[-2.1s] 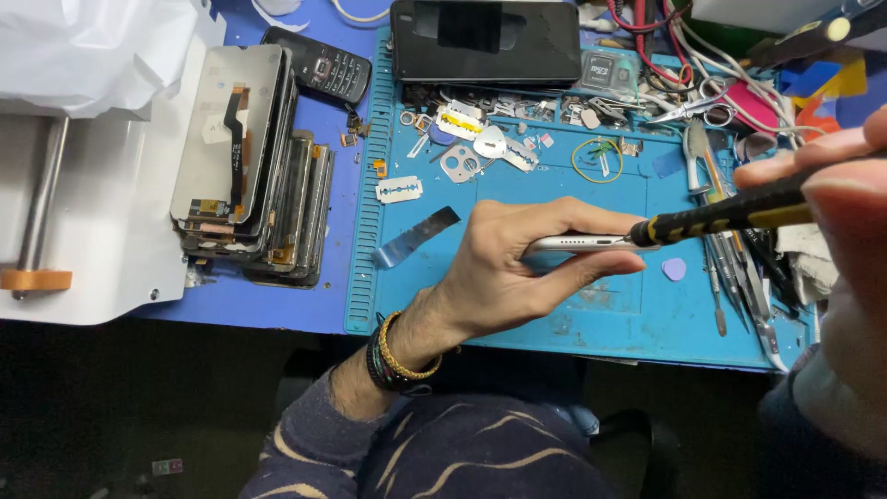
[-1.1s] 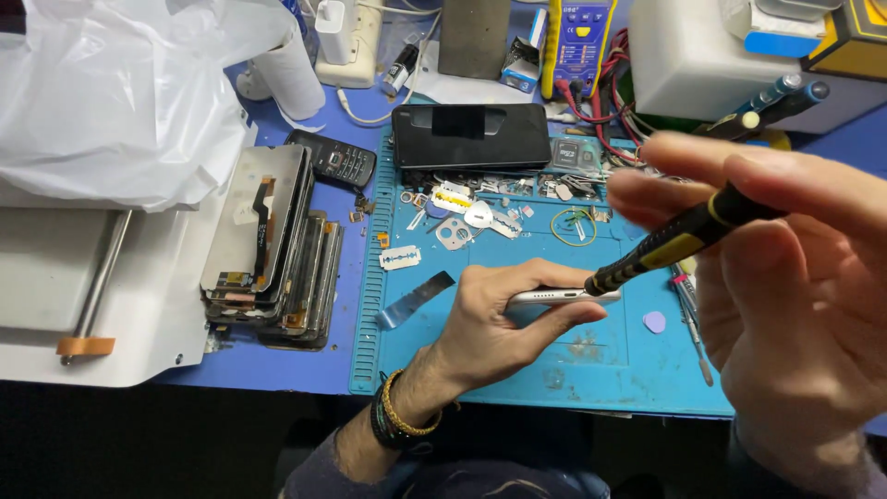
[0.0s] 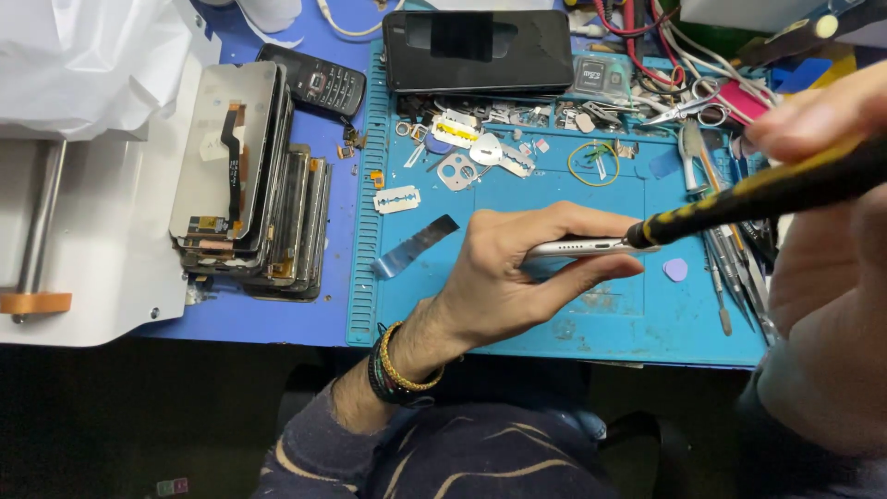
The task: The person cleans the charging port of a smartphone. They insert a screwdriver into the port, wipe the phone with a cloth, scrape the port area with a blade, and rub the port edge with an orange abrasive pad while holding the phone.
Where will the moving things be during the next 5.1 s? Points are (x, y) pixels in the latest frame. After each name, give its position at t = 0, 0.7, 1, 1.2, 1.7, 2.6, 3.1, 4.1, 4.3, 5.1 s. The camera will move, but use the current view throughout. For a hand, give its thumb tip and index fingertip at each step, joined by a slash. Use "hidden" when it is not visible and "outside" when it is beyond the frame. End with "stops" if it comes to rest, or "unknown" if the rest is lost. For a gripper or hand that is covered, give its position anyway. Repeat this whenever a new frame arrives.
white smartphone: (589, 249) (587, 251) (586, 249) (588, 250) (582, 249) (585, 244) (585, 247) (576, 252) (568, 251) (601, 327)
black and yellow screwdriver: (762, 195) (795, 154) (798, 160) (807, 168) (802, 168) (780, 181) (769, 162) (722, 278) (693, 274) (777, 197)
left hand: (625, 270)/(627, 236) (626, 271)/(633, 236) (624, 267)/(628, 234) (624, 269)/(633, 233) (622, 267)/(629, 231) (622, 264)/(628, 226) (622, 267)/(627, 232) (614, 269)/(620, 236) (609, 266)/(621, 227) (603, 353)/(664, 273)
right hand: outside/(794, 80) outside outside outside outside outside/(822, 69) (844, 156)/(789, 68) (723, 284)/(637, 222) (695, 272)/(636, 222) (724, 188)/(736, 181)

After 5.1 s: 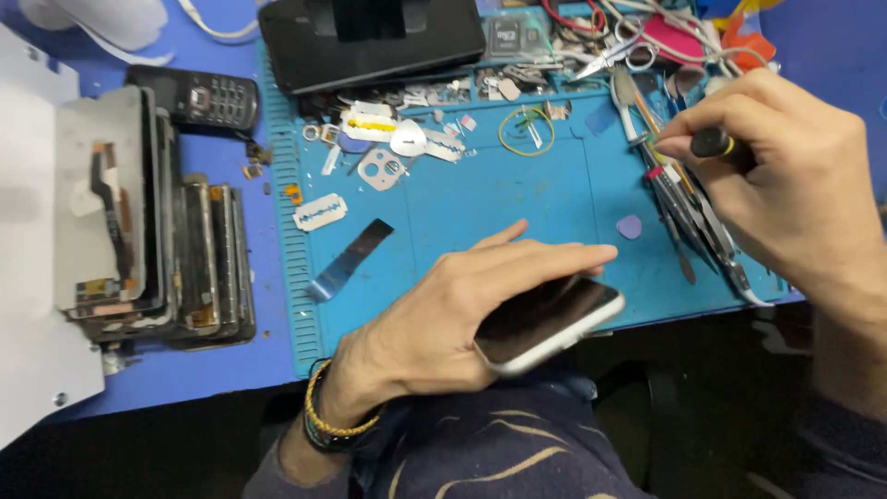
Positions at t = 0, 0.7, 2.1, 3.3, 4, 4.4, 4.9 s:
white smartphone: (547, 319) (518, 292) (511, 271) (527, 241) (530, 255) stops
black and yellow screwdriver: (721, 144) (625, 166) (636, 169) (768, 203) (666, 201) (662, 196) (658, 199)
left hand: (555, 344)/(604, 253) (548, 321)/(559, 205) (548, 289)/(561, 198) (569, 266)/(561, 216) (562, 279)/(562, 239) stops
right hand: (666, 142)/(677, 133) (638, 181)/(621, 150) (631, 190)/(623, 147) (885, 185)/(799, 144) (757, 203)/(695, 129) (753, 198)/(689, 138) (744, 205)/(684, 132)

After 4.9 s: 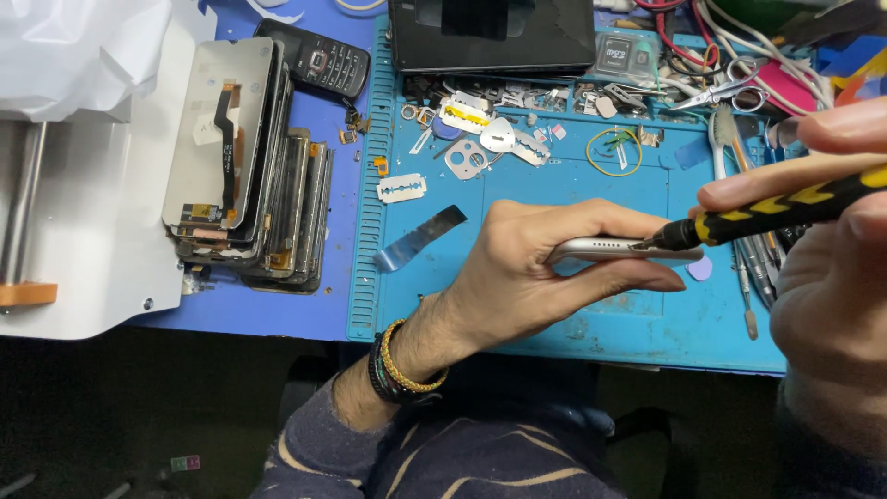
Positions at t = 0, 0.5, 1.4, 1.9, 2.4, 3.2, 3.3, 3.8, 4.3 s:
black and yellow screwdriver: (783, 209) (780, 203) (784, 188) (863, 167) (871, 151) (861, 146) (832, 119) (848, 133) (823, 126)
left hand: (651, 280)/(654, 239) (646, 273)/(649, 238) (653, 281)/(656, 246) (666, 271)/(671, 242) (662, 263)/(675, 222) stops
right hand: outside/(819, 147) (869, 232)/(804, 158) (844, 215)/(803, 137) outside outside outside outside outside outside

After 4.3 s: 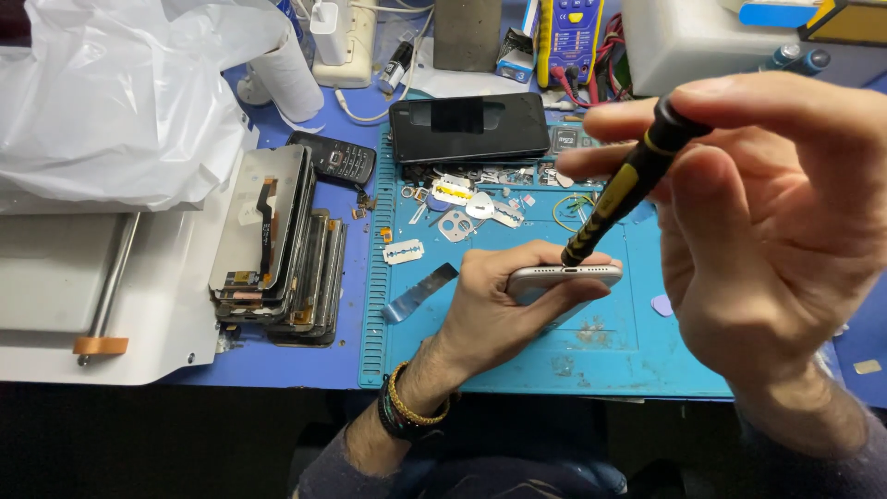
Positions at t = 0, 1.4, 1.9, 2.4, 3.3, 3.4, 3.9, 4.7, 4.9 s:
black and yellow screwdriver: (624, 186) (645, 191) (643, 185) (646, 198) (644, 193) (636, 188) (639, 184) (709, 186) (710, 248)
right hand: (678, 182)/(711, 124) (723, 181)/(643, 156) (724, 188)/(660, 155) (712, 184)/(628, 162) (692, 181)/(625, 161) (686, 182)/(625, 167) (642, 202)/(641, 141) (720, 189)/(688, 192) (618, 252)/(628, 224)

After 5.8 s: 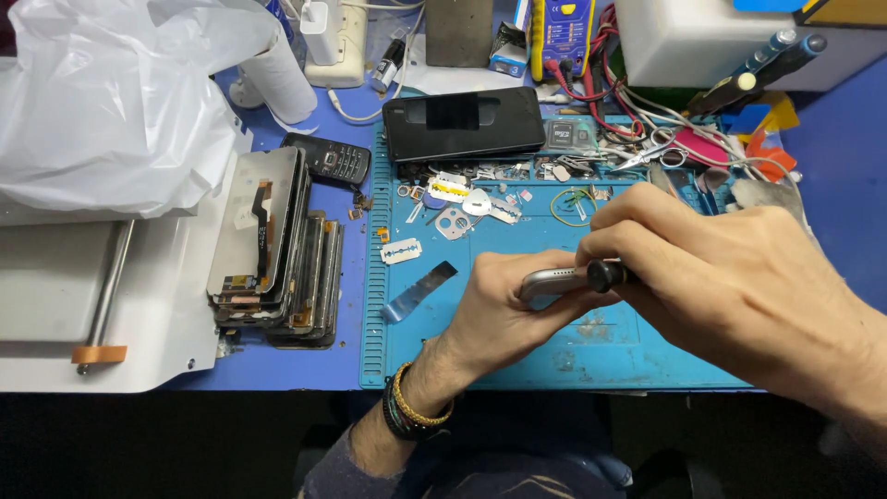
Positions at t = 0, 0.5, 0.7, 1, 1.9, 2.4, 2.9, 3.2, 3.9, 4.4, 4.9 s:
white smartphone: (561, 281) (589, 358) (606, 401) (616, 407) (618, 402) (617, 404) (621, 403) (621, 405) (621, 407) (622, 409) (589, 342)
black and yellow screwdriver: (607, 274) (704, 195) (667, 218) (643, 225) (644, 229) (691, 203) (651, 239) (650, 242) (656, 249) (679, 228) (735, 250)
left hand: (602, 303)/(594, 277) (599, 389)/(632, 333) (599, 425)/(634, 366) (606, 437)/(640, 364) (609, 432)/(637, 360) (608, 437)/(638, 360) (611, 432)/(639, 361) (606, 434)/(641, 360) (597, 433)/(638, 362) (603, 437)/(637, 364) (590, 341)/(606, 285)
right hand: (620, 284)/(605, 244) (685, 206)/(680, 192) (665, 231)/(653, 217) (643, 239)/(635, 222) (627, 240)/(634, 220) (660, 215)/(669, 204) (647, 250)/(626, 231) (657, 252)/(630, 232) (662, 264)/(625, 239) (671, 232)/(654, 214) (714, 258)/(722, 230)

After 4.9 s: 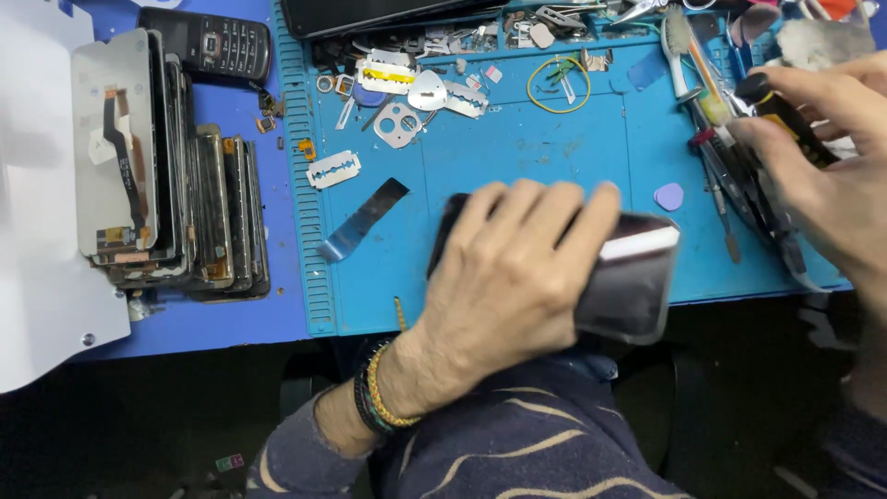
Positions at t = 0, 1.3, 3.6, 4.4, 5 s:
white smartphone: (575, 266) (502, 218) (581, 292) (538, 231) (548, 235)
left hand: (577, 262)/(600, 190) (514, 230)/(530, 145) (623, 339)/(599, 219) (579, 273)/(503, 114) (590, 290)/(548, 160)
right hand: (744, 130)/(764, 89) (663, 98)/(666, 98) (707, 402)/(721, 248) (511, 314)/(569, 129) (523, 319)/(567, 133)

